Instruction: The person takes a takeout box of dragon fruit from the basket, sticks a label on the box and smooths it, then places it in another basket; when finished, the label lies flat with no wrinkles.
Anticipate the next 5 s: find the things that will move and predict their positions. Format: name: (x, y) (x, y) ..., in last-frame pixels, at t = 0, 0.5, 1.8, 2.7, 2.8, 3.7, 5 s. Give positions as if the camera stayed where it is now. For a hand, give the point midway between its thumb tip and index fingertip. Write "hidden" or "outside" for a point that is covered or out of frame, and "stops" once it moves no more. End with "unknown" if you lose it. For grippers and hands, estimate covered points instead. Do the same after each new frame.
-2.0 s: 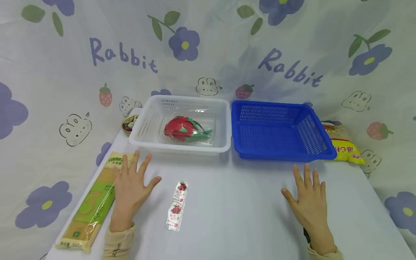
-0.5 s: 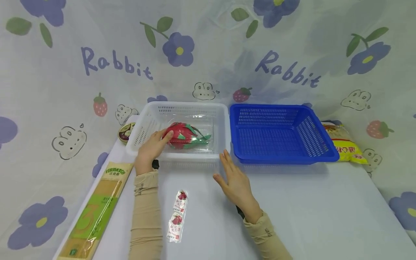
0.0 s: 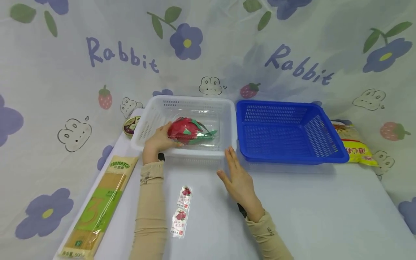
clear plastic box of dragon fruit: (193, 131) (192, 128) (195, 121) (229, 172) (230, 180) (237, 195) (230, 197)
left hand: (171, 133) (169, 131) (174, 120) (199, 200) (199, 203) (208, 197) (178, 196)
right hand: (217, 161) (217, 161) (223, 158) (274, 158) (274, 167) (266, 188) (256, 194)

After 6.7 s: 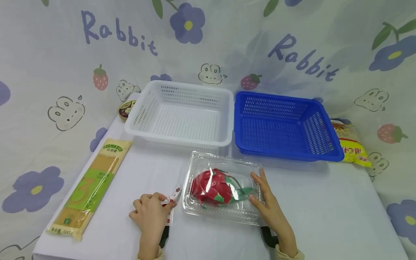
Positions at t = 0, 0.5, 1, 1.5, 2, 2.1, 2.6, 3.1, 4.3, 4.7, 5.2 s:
label backing strip: (172, 200) (165, 187) (208, 198) (233, 213) (235, 215) (232, 214) (231, 202) (228, 202) (185, 189) (169, 187) (171, 189)
dragon fruit label sticker: hidden (163, 198) (182, 207) (204, 217) (231, 231) (229, 229) (226, 219) hidden (227, 186) stops
left hand: (164, 204) (158, 187) (201, 201) (227, 216) (230, 218) (228, 216) (225, 211) (219, 204) (172, 185) (159, 186) (167, 177)
right hand: (248, 187) (249, 187) (240, 190) (250, 195) (243, 203) (235, 207) (225, 209) (221, 215) (226, 177) stops

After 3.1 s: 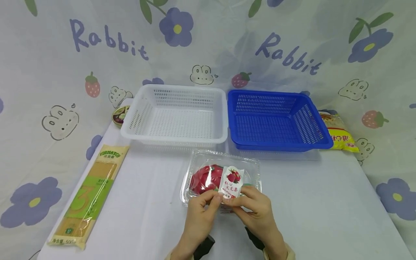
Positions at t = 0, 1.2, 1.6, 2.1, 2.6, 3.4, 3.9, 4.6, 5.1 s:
label backing strip: (229, 194) (186, 187) (170, 187) (172, 189) stops
left hand: (220, 198) (173, 184) (159, 187) (167, 178) (245, 213) (218, 190) (214, 183) (221, 178) (206, 176)
right hand: (223, 207) (225, 172) (222, 172) (222, 172) (220, 172) (222, 183) (232, 193) (222, 183) (230, 183)

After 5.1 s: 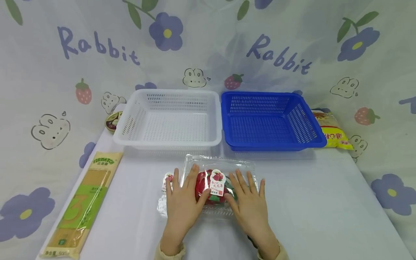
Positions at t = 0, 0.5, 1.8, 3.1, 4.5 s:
clear plastic box of dragon fruit: (218, 186) (218, 188) (259, 147) (264, 114) (261, 120)
dragon fruit label sticker: (217, 182) (216, 184) (256, 136) (257, 105) (261, 113)
left hand: (201, 180) (188, 183) (225, 137) (241, 142) (241, 144)
right hand: (224, 186) (243, 189) (281, 168) (277, 106) (282, 121)

